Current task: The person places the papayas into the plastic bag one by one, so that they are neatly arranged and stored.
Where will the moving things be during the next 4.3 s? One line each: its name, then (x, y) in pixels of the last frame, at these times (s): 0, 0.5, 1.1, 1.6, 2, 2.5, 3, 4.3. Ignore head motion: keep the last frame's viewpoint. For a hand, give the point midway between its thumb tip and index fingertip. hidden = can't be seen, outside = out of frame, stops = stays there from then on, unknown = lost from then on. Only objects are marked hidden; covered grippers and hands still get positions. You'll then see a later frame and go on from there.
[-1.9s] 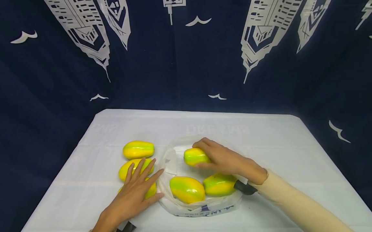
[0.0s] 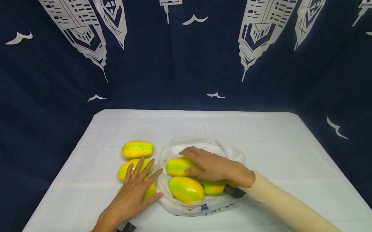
right hand: (186, 163) (209, 157) (240, 163) (248, 163) (246, 167) (242, 169) stops

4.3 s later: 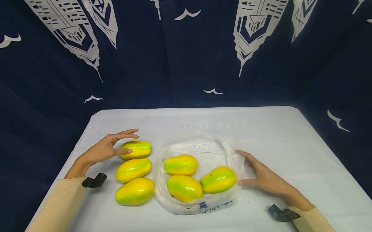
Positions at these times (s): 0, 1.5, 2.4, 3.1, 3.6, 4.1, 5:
yellow-green papaya: (135, 150) (136, 150) (136, 139) (155, 134) (180, 140) (198, 148) (216, 159)
left hand: (140, 145) (141, 146) (143, 135) (162, 130) (188, 137) (206, 146) (224, 157)

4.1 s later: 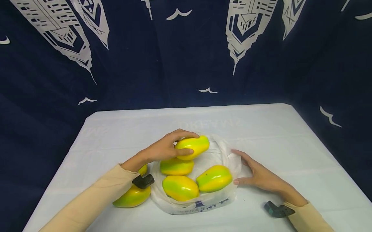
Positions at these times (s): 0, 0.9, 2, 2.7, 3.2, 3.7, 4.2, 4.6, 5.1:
yellow-green papaya: (192, 148) (210, 158) (210, 164) stops
left hand: (200, 145) (218, 155) (216, 160) (216, 161) (214, 157) (197, 141) (177, 145) (155, 159) (134, 169)

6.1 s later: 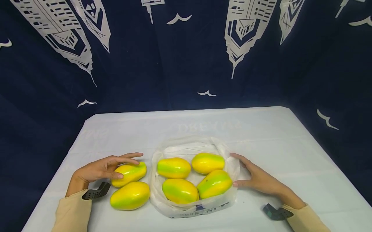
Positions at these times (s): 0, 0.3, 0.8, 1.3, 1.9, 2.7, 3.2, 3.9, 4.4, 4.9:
yellow-green papaya: (128, 174) (128, 174) (127, 173) (127, 173) (127, 170) (133, 161) (145, 150) (169, 143) (181, 140) (189, 139)
left hand: (134, 170) (135, 172) (135, 170) (134, 170) (134, 166) (140, 157) (153, 147) (179, 141) (191, 139) (199, 138)

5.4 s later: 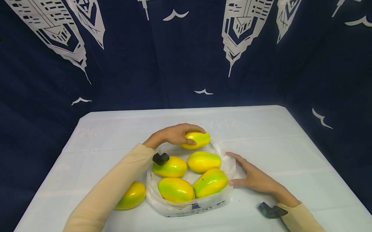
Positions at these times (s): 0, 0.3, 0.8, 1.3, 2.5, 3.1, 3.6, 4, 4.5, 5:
yellow-green papaya: (130, 197) (130, 197) (130, 197) (130, 197) (130, 197) (130, 197) (130, 197) (124, 196) (123, 196) (123, 174)
left hand: (205, 138) (205, 141) (205, 143) (205, 143) (187, 140) (139, 179) (132, 194) (134, 196) (133, 195) (135, 171)

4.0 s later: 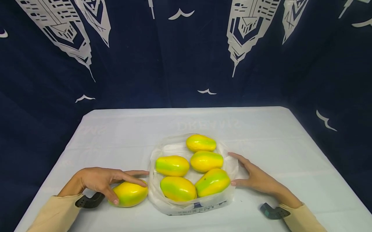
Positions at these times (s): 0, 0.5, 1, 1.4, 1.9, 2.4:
yellow-green papaya: (128, 193) (128, 193) (129, 171) (156, 140) (175, 139) hidden
left hand: (137, 194) (137, 193) (139, 169) (166, 138) (184, 137) unknown

